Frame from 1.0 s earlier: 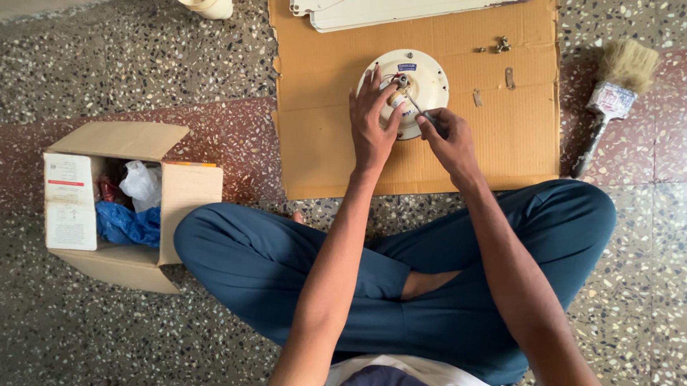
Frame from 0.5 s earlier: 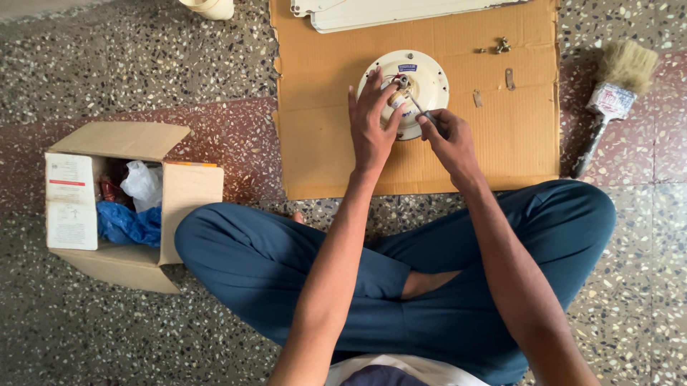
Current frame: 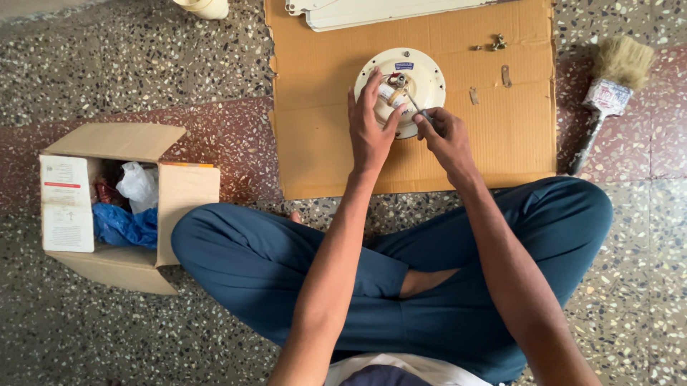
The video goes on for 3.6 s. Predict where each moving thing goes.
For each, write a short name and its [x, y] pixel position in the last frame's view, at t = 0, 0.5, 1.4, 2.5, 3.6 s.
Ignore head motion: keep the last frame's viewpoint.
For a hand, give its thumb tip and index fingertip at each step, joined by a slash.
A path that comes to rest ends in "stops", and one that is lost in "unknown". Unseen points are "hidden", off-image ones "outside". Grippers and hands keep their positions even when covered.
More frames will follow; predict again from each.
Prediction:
black-handled screwdriver: [420, 112] [417, 114] [417, 114] [428, 115] [450, 133]
left hand: [403, 107]/[378, 73] [400, 108]/[378, 70] [401, 107]/[380, 76] [383, 92]/[385, 105] [372, 88]/[371, 94]
right hand: [416, 119]/[417, 125] [412, 119]/[421, 114] [411, 120]/[420, 113] [423, 122]/[432, 118] [453, 141]/[458, 131]

